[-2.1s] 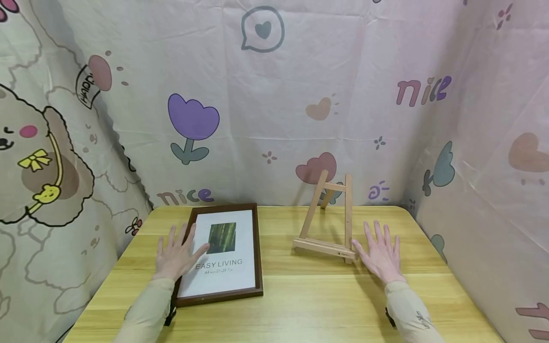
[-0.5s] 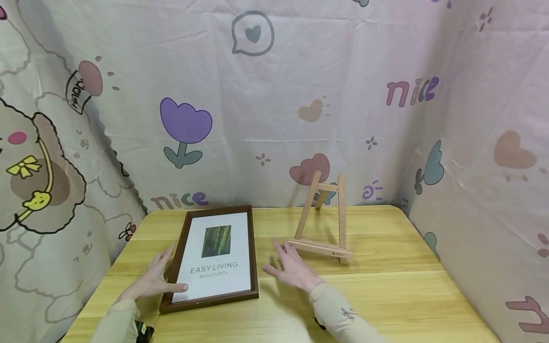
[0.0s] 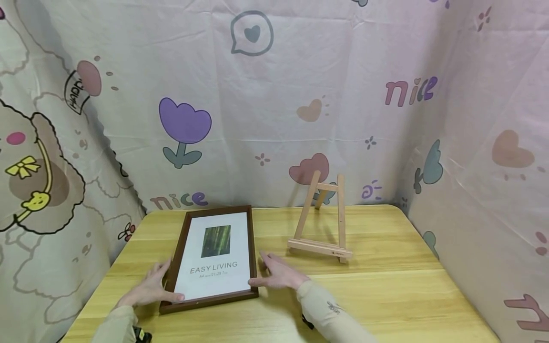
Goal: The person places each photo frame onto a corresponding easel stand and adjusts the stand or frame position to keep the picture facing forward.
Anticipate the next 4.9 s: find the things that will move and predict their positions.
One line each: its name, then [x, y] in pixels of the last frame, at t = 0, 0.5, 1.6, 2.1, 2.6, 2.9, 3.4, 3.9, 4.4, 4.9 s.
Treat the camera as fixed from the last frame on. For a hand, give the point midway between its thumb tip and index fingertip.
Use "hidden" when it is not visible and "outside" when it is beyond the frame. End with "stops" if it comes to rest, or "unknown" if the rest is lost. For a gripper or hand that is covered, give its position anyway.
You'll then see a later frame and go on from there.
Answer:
brown wooden photo frame: [214, 254] [215, 254] [214, 253] [214, 249] [215, 242] [217, 239] [220, 233] [226, 225] [235, 217] [246, 211]
left hand: [168, 280] [167, 284] [167, 285] [168, 283] [170, 277] [172, 276] [178, 270] [183, 263] [194, 255] [207, 250]

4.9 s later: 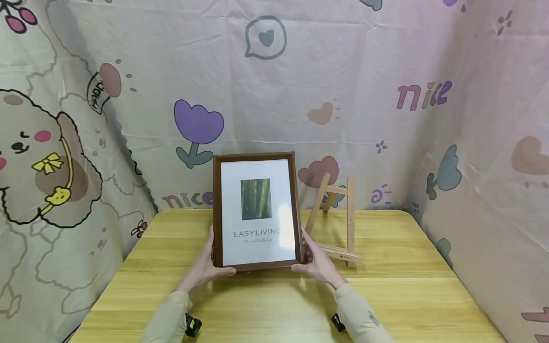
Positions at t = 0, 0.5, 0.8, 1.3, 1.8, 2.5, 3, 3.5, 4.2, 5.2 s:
brown wooden photo frame: [256, 212] [269, 205] [277, 203] [290, 200] [306, 197] [322, 196] [327, 196] [333, 196] stops
left hand: [216, 249] [230, 241] [237, 239] [251, 234] [267, 229] [282, 225] [286, 225] [290, 226] stops
right hand: [291, 248] [304, 245] [312, 243] [325, 243] [340, 242] [354, 242] [359, 241] stops

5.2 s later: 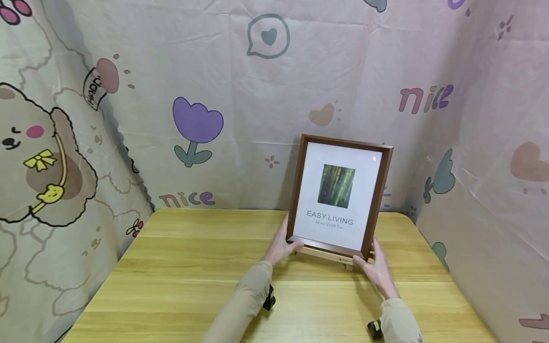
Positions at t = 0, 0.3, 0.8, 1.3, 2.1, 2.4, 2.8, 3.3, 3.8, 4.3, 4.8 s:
brown wooden photo frame: [335, 198] [335, 198] [334, 197] [329, 198] [323, 197] [319, 197] [314, 196] [306, 196] [299, 196] [292, 195] [288, 195]
light wooden easel stand: [327, 255] [326, 255] [324, 254] [320, 255] [315, 254] [312, 254] [308, 255] [302, 254] [297, 255] [292, 255] [287, 254]
left hand: [291, 229] [290, 228] [290, 228] [285, 229] [279, 229] [276, 230] [272, 232] [265, 233] [258, 233] [252, 235] [249, 235]
right hand: [358, 248] [356, 246] [357, 246] [352, 245] [346, 243] [344, 242] [340, 241] [333, 240] [327, 239] [320, 239] [316, 237]

